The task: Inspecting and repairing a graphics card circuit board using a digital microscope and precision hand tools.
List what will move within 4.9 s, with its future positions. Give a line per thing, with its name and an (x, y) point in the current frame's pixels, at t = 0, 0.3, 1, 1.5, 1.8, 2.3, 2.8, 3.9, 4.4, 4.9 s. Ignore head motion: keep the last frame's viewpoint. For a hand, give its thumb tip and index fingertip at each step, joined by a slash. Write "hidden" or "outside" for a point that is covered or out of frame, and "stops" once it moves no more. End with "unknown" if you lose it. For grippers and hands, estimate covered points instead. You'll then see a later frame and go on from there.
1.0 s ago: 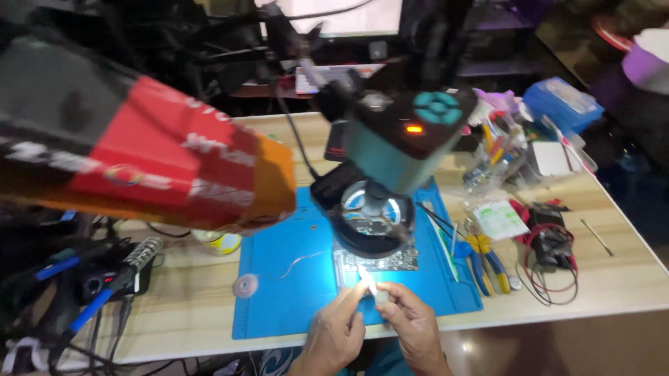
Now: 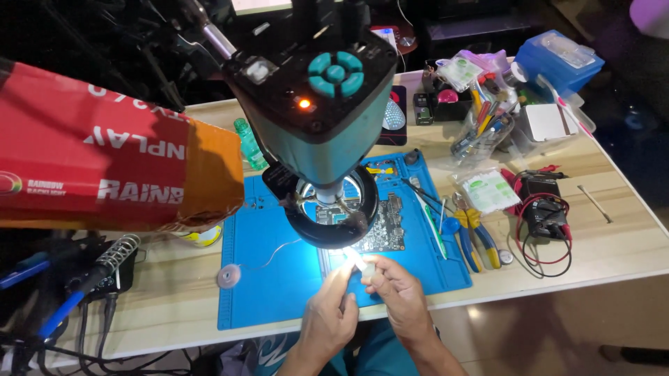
white flux syringe: (361, 263) (361, 262) (360, 263) (360, 263) (360, 264) (360, 266) (361, 266) (365, 266) (374, 257) (369, 241)
left hand: (351, 293)/(352, 261) (351, 293)/(352, 260) (349, 293)/(352, 260) (349, 294)/(352, 262) (349, 294)/(353, 264) (348, 295)/(353, 263) (348, 294)/(353, 265) (351, 298)/(357, 266) (364, 296)/(367, 262) (368, 289)/(365, 241)
right hand: (375, 273)/(365, 258) (375, 273)/(367, 257) (376, 273)/(367, 256) (376, 274)/(367, 260) (376, 276)/(367, 261) (376, 277)/(366, 262) (376, 278)/(367, 263) (384, 279)/(373, 263) (407, 268)/(386, 253) (409, 228)/(387, 235)

